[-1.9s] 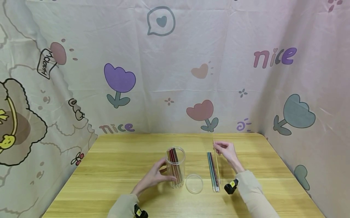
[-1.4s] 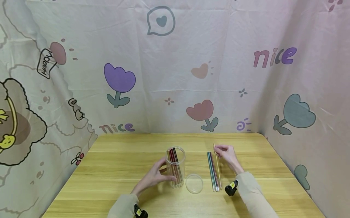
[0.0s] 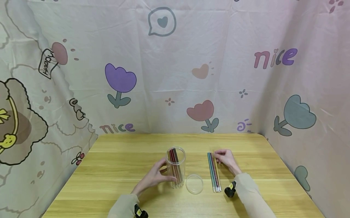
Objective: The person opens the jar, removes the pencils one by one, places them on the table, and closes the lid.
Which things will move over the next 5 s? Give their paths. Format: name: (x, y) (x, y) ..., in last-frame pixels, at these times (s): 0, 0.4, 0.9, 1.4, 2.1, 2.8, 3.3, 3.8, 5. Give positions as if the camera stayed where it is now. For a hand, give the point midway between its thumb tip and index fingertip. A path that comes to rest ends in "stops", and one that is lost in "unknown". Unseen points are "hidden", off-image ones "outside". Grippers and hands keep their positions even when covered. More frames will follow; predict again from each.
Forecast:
right hand: (211, 156) (210, 157) (210, 158) (210, 158) (210, 158) (211, 157) (210, 152) (207, 148) (189, 144)

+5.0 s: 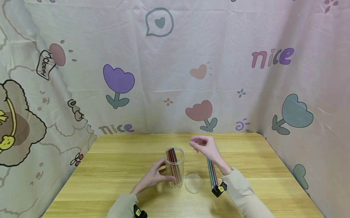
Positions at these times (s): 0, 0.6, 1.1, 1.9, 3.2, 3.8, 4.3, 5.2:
yellow pencil: hidden hidden hidden hidden hidden (175, 168) (175, 166) (179, 161)
right hand: (187, 143) (175, 147) (167, 151) (165, 154) (165, 158) (167, 157) (172, 150) (182, 142)

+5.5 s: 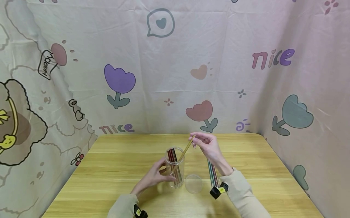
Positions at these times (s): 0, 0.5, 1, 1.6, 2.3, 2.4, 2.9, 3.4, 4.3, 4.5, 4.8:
yellow pencil: (182, 156) (187, 146) (195, 140) (205, 141) (212, 152) (213, 153) (217, 159) (219, 163) (220, 167) stops
right hand: (189, 139) (200, 130) (211, 127) (220, 123) (215, 128) (214, 129) (214, 136) (214, 141) (213, 147) (213, 148) (213, 149)

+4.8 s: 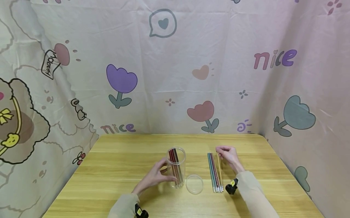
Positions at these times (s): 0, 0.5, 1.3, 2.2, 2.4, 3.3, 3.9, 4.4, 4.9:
right hand: (214, 150) (212, 152) (211, 155) (211, 155) (210, 155) (211, 150) (202, 141) (187, 142) (179, 145)

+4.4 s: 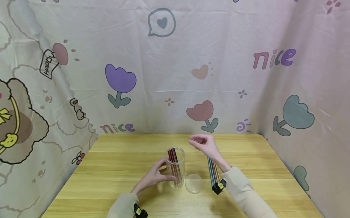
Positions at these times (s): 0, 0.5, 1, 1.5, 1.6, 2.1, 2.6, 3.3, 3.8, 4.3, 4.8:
right hand: (186, 141) (178, 145) (172, 148) (169, 151) (169, 151) (168, 152) (169, 154) (170, 155) (171, 154) (175, 151) (182, 146)

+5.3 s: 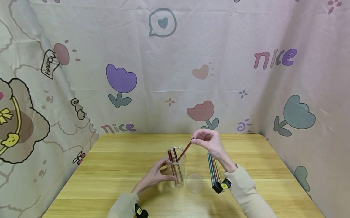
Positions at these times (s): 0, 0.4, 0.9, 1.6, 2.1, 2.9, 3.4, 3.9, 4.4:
red pencil: (182, 154) (189, 147) (200, 141) (206, 140) (213, 142) (223, 155) (223, 160) (224, 165) (224, 168)
right hand: (189, 141) (200, 133) (215, 126) (225, 124) (227, 125) (222, 134) (219, 139) (216, 145) (216, 147)

